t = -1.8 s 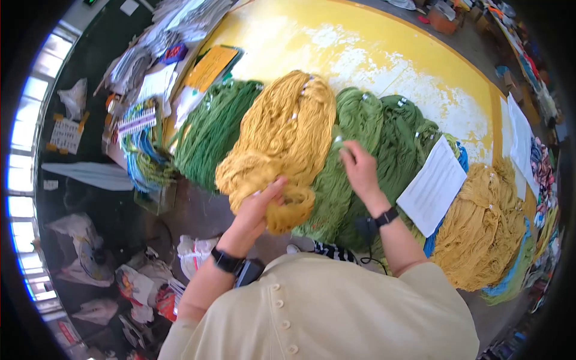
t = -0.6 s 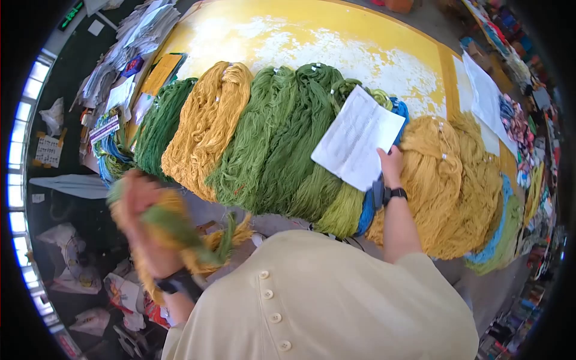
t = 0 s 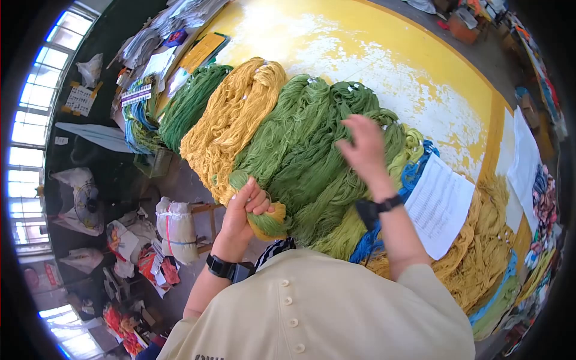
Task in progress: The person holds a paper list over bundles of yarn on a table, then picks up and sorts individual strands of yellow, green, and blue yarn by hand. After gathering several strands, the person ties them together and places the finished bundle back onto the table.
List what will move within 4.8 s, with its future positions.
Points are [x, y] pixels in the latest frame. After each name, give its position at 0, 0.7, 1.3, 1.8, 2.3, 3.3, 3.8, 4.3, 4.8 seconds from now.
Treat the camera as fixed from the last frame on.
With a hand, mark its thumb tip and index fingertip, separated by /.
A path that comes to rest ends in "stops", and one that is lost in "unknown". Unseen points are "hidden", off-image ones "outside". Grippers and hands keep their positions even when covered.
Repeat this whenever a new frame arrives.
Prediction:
bunch of mixed-color yarn skeins: [259, 209] [259, 201] [263, 198] [283, 190] [282, 198] [138, 266] [185, 304] [314, 282] [322, 266]
left hand: [249, 177]/[248, 197] [264, 190]/[272, 186] [279, 188]/[286, 190] [320, 182]/[325, 181] [315, 202]/[308, 213] [73, 274]/[74, 271] [154, 284]/[160, 292] [305, 258]/[307, 258] [327, 250]/[327, 247]
right hand: [342, 142]/[348, 123] [344, 97]/[350, 95] [349, 133]/[360, 137] [330, 193]/[334, 173] [320, 173]/[340, 152] [327, 221]/[340, 205] [385, 255]/[400, 240] [398, 232]/[397, 230] [423, 143]/[424, 145]

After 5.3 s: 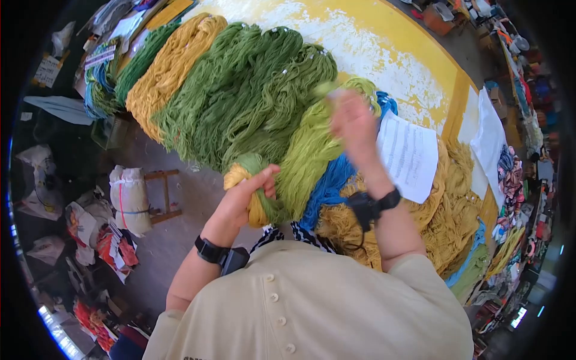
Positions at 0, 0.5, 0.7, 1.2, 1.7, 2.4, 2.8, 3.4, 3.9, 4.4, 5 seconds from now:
white paper list: [408, 156] [408, 156] [408, 156] [408, 156] [392, 151] [381, 106] stops
bunch of mixed-color yarn skeins: [254, 189] [221, 210] [227, 214] [263, 222] [206, 231] [215, 239] [232, 265] [251, 239] [329, 220] [319, 218] [290, 224]
large golden yellow yarn bundle: [396, 220] [396, 220] [396, 220] [396, 220] [396, 220] [396, 220] [396, 220] [396, 220] [396, 220] [369, 192] [373, 184]
left hand: [270, 173]/[275, 173] [218, 195]/[222, 195] [240, 203]/[244, 200] [287, 235]/[291, 233] [163, 231]/[167, 217] [168, 228]/[174, 223] [194, 251]/[201, 246] [243, 234]/[247, 213] [334, 207]/[334, 191] [326, 210]/[328, 194] [297, 216]/[303, 207]
right hand: [339, 98]/[330, 101] [359, 130]/[369, 129] [364, 148]/[367, 152] [293, 258]/[287, 250] [417, 172]/[420, 169] [387, 225]/[412, 219] [361, 221]/[383, 205] [426, 181]/[432, 178] [425, 190]/[419, 186] [412, 197]/[405, 188] [387, 195]/[383, 191]

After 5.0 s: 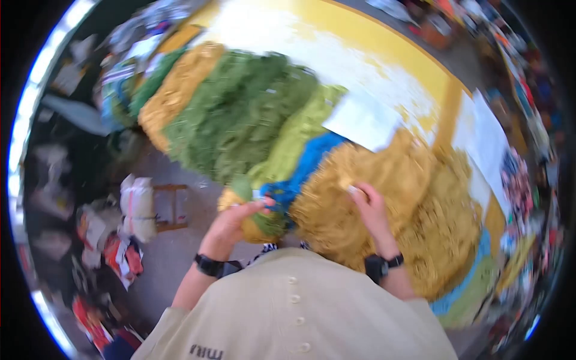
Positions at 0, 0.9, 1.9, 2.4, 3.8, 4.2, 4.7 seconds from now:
bunch of mixed-color yarn skeins: [254, 211] [162, 216] [278, 206] [293, 202] [162, 252] [116, 258] [113, 237]
large golden yellow yarn bundle: [360, 193] [320, 213] [360, 190] [355, 194] [267, 244] [198, 48] [152, 103]
left hand: [259, 203]/[267, 198] [166, 208]/[175, 204] [265, 198]/[263, 190] [284, 194]/[282, 185] [151, 240]/[153, 233] [111, 252]/[113, 246] [93, 246]/[96, 245]
right hand: [354, 192]/[352, 189] [327, 199]/[328, 198] [407, 152]/[419, 136] [391, 194]/[404, 178] [394, 202]/[374, 170] unknown

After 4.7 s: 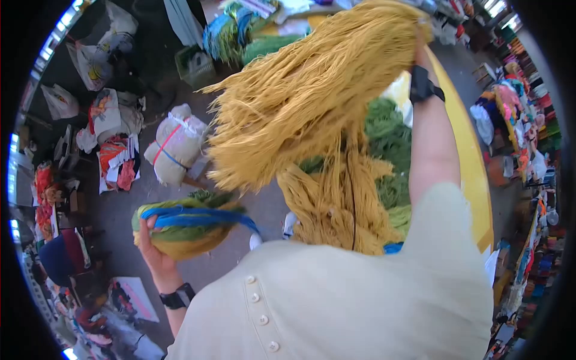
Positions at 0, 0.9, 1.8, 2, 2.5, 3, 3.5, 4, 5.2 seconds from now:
bunch of mixed-color yarn skeins: [183, 227] [203, 217] [180, 226] [184, 218] [208, 206] [202, 214] [206, 217] [259, 248] [459, 246]
large golden yellow yarn bundle: [311, 90] [304, 119] stops
left hand: [139, 220]/[146, 220] [172, 204]/[177, 206] [154, 212]/[157, 212] [153, 208]/[156, 208] [199, 193]/[204, 189] [181, 215]/[181, 214] [192, 217]/[196, 204] [215, 283]/[230, 262] [256, 288]/[254, 286]
right hand: [416, 27]/[402, 32] [335, 232]/[349, 212] [401, 93]/[390, 81] [458, 11]/[439, 2] [331, 197]/[341, 197] [314, 140]/[321, 137] [258, 249]/[262, 243] [229, 289]/[236, 264] [425, 275]/[432, 270]

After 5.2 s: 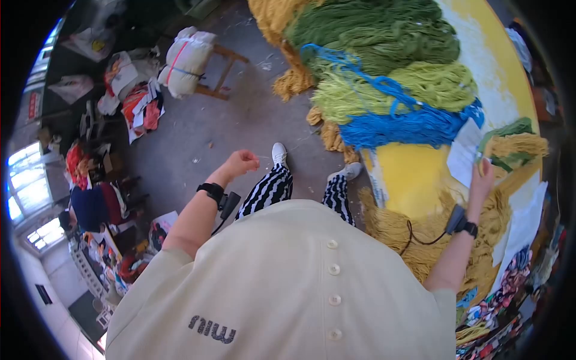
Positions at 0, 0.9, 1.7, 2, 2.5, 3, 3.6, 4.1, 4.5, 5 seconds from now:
small golden yellow yarn skein: [331, 135] [331, 135] [332, 122] [297, 93] [289, 82] [197, 31] hidden hidden hidden hidden
left hand: [258, 163]/[257, 163] [232, 154]/[231, 149] [235, 140]/[236, 137] [236, 138]/[237, 135] [234, 132]/[234, 131] [217, 128]/[220, 130] [190, 75]/[190, 78] [259, 38]/[269, 31] [230, 48]/[237, 49] [200, 38]/[206, 26]
right hand: [477, 163]/[484, 158] [307, 131]/[317, 127] [331, 122]/[340, 117] [299, 86]/[302, 70] [289, 79]/[295, 75] [214, 14]/[215, 5] outside [272, 146]/[278, 148] [198, 203]/[199, 206] [252, 229]/[253, 227]

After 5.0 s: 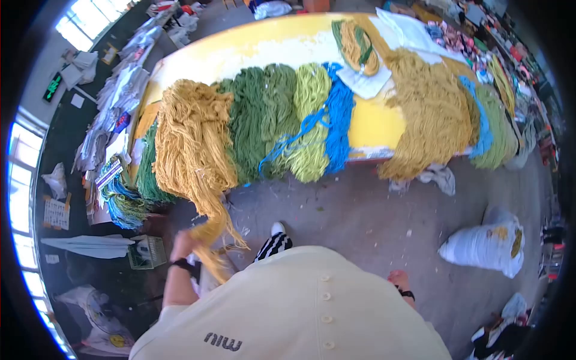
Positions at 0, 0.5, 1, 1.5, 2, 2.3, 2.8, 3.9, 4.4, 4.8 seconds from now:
white paper list: [364, 81] [364, 81] [364, 81] [364, 81] [364, 81] [364, 81] [364, 81] [380, 87] [386, 90] [386, 90]
mustard yarn pile: [425, 112] [425, 112] [425, 112] [420, 102] [413, 97] [413, 95] [416, 101] [419, 93] [429, 93] [429, 93]
left hand: [202, 242]/[194, 235] [325, 109]/[327, 94] [338, 113]/[333, 97] [369, 107]/[364, 96] [427, 113]/[414, 98] [423, 114]/[411, 103] [376, 91]/[369, 79] [398, 109]/[395, 106] [447, 109]/[445, 104] [467, 113]/[466, 99]
right hand: [389, 275]/[388, 276] [406, 237]/[404, 235] [434, 145]/[434, 145] [452, 82]/[458, 75] [444, 87]/[442, 80] [436, 99]/[440, 92] [430, 107]/[434, 92] [433, 103]/[433, 89] [473, 118]/[472, 114] [494, 129]/[495, 122]

